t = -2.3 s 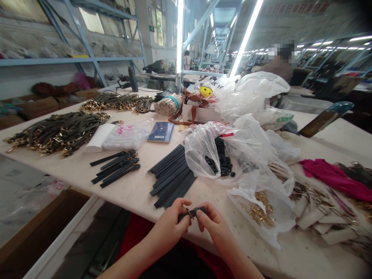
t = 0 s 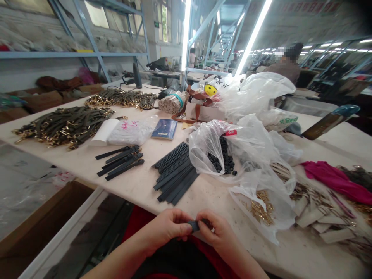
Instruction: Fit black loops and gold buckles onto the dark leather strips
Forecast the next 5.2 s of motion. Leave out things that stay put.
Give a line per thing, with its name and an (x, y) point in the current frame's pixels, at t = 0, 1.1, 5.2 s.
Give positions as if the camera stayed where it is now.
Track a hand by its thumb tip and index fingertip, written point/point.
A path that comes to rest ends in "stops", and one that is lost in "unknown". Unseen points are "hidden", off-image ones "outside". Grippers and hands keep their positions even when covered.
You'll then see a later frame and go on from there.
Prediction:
dark leather strip with gold buckle: (194, 226) (196, 235) hidden
left hand: (195, 230)/(194, 225) (193, 244)/(200, 232) (177, 166)/(177, 165)
right hand: (199, 223)/(196, 227) (200, 234)/(195, 234) (196, 208)/(189, 206)

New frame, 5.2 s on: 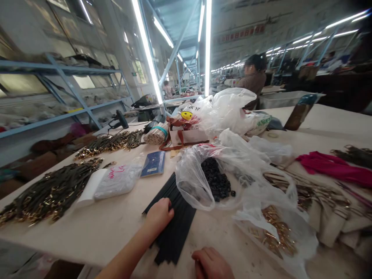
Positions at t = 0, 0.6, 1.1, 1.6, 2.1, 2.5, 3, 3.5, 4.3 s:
plain dark leather strip: (169, 209) outside (199, 278) outside outside (205, 272) (196, 247) (193, 269) (198, 260)
left hand: (170, 210)/(171, 208) outside outside outside outside outside (177, 238)/(177, 241) (190, 251)/(189, 247) (200, 257)/(206, 247)
right hand: (202, 263)/(193, 263) (201, 260)/(209, 278) (223, 242)/(221, 245) outside (215, 247)/(214, 243) (232, 223)/(231, 220) (230, 265)/(233, 265) unknown

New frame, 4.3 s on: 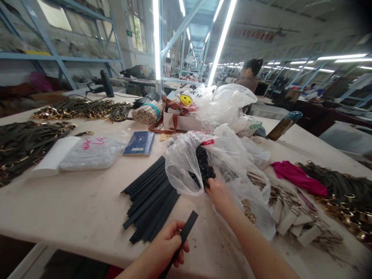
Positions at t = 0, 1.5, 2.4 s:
small black loop: (208, 184) (193, 237) hidden
left hand: (182, 240)/(188, 231) (181, 244)/(179, 255) (188, 236)/(186, 236)
right hand: (209, 188)/(209, 187) (193, 239)/(193, 235) (232, 220)/(228, 220)

